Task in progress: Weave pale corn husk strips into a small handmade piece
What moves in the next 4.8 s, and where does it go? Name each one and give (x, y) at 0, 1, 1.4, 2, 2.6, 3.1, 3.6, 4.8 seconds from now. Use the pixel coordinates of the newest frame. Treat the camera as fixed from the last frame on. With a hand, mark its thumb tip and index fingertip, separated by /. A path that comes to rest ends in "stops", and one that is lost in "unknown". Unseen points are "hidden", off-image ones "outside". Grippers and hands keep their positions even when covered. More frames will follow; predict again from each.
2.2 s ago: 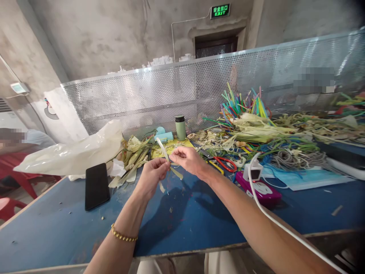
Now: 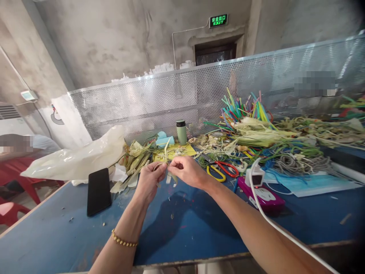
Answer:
right hand: (170, 169)/(174, 174) (170, 161)/(170, 163) (170, 163)/(172, 165) (170, 167)/(174, 168) (171, 167)/(174, 170) (171, 166)/(175, 169) (171, 168)/(174, 172) (169, 168)/(173, 169)

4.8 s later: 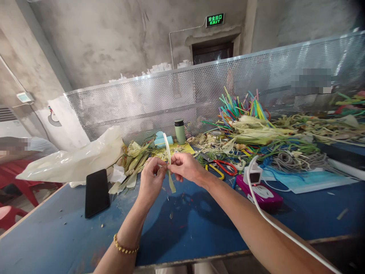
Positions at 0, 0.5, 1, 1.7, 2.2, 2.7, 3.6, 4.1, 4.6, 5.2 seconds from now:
left hand: (167, 167)/(165, 168) (164, 166)/(163, 169) (164, 164)/(163, 166) (170, 168)/(170, 170) (167, 165)/(166, 169) (166, 162)/(164, 174) (167, 166)/(166, 171) (168, 165)/(167, 173) (167, 165)/(169, 171) (173, 171)/(172, 177)
right hand: (167, 168)/(172, 169) (165, 166)/(171, 168) (167, 162)/(170, 165) (168, 161)/(170, 160) (168, 167)/(171, 171) (169, 165)/(173, 169) (171, 165)/(175, 169) (171, 163)/(175, 167) (171, 161)/(176, 165) (171, 158)/(175, 165)

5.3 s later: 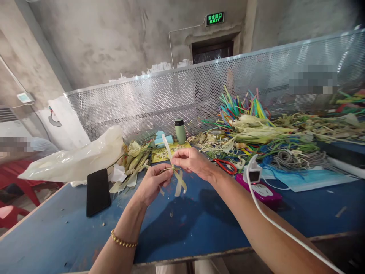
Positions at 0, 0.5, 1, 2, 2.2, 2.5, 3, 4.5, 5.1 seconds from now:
pale corn husk strip weaving: (174, 169) (171, 166) (175, 171) (168, 165) (168, 165) (167, 167) (170, 170) (171, 174) (160, 172)
left hand: (174, 170)/(174, 176) (173, 168)/(172, 171) (178, 170)/(175, 180) (168, 167)/(167, 170) (166, 165)/(168, 168) (165, 161)/(168, 167) (170, 167)/(169, 171) (172, 172)/(170, 176) (161, 162)/(159, 166)
right hand: (171, 160)/(175, 164) (170, 155)/(174, 162) (168, 159)/(174, 161) (168, 163)/(164, 166) (169, 164)/(164, 167) (175, 164)/(163, 169) (176, 161)/(164, 167) (168, 167)/(167, 169) (163, 177)/(165, 177)

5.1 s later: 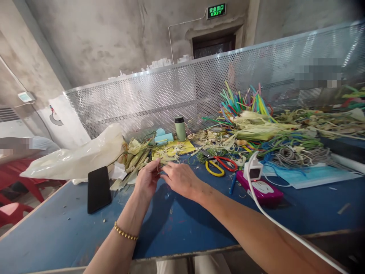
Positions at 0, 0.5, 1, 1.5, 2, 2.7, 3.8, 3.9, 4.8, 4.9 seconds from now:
pale corn husk strip weaving: (160, 170) (163, 165) (168, 167) (171, 168) (165, 163) (163, 165) (168, 166) (168, 166) (165, 163) (165, 165)
left hand: (161, 160)/(159, 164) (162, 160)/(160, 166) (168, 163)/(168, 166) (173, 165)/(171, 172) (164, 162)/(160, 167) (162, 162)/(159, 167) (171, 169)/(165, 176) (171, 168)/(166, 175) (164, 166)/(161, 172) (164, 167)/(161, 172)
right hand: (163, 175)/(165, 174) (170, 171)/(166, 174) (170, 164)/(170, 168) (173, 164)/(174, 167) (173, 158)/(178, 165) (168, 167)/(164, 166) (171, 161)/(174, 163) (172, 161)/(174, 163) (169, 165)/(164, 165) (168, 170)/(162, 167)

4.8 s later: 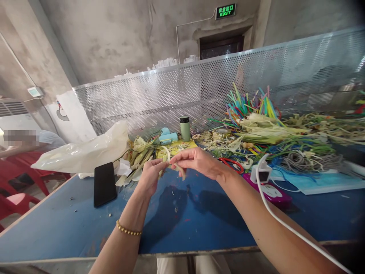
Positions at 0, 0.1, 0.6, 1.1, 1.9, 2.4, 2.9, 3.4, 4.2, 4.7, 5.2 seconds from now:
pale corn husk strip weaving: (172, 162) (172, 164) (172, 163) (173, 161) (176, 160) (177, 166) (183, 172) (187, 171) (178, 162) stops
left hand: (170, 164)/(167, 170) (170, 166)/(167, 170) (176, 165)/(169, 173) (177, 163)/(169, 173) (176, 165)/(171, 172) (179, 168)/(169, 175) (183, 175)/(175, 183) (191, 180)/(181, 187) (181, 164)/(177, 175) (184, 168)/(176, 179) (185, 169)/(181, 177)
right hand: (176, 164)/(171, 164) (175, 168)/(169, 165) (171, 159)/(177, 169) (180, 160)/(183, 164) (181, 161)/(183, 165) (174, 158)/(180, 163) (177, 162)/(177, 165) (179, 147)/(177, 150) (178, 155)/(180, 161) (180, 154)/(184, 161) (181, 152)/(184, 158)

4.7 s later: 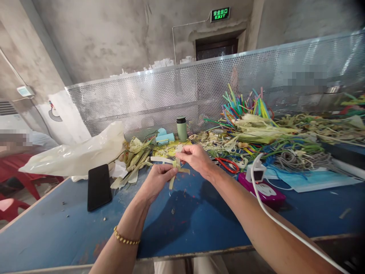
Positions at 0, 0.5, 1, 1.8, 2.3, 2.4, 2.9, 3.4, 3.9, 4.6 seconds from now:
pale corn husk strip weaving: (176, 164) (176, 163) (166, 160) (164, 162) (172, 174) (172, 175) (175, 169) (175, 170) (177, 168) (175, 168)
left hand: (180, 169)/(172, 180) (181, 169)/(178, 178) (171, 161)/(170, 168) (167, 158)/(167, 161) (180, 174)/(173, 181) (180, 173)/(171, 182) (181, 175)/(176, 183) (181, 174)/(176, 182) (182, 173)/(181, 179) (177, 168)/(175, 176)
right hand: (176, 154)/(181, 161) (177, 152)/(181, 159) (170, 168)/(176, 175) (172, 169)/(175, 174) (172, 167)/(170, 169) (173, 165)/(172, 170) (173, 165)/(172, 168) (172, 164)/(171, 167) (172, 161)/(172, 162) (176, 163)/(181, 169)

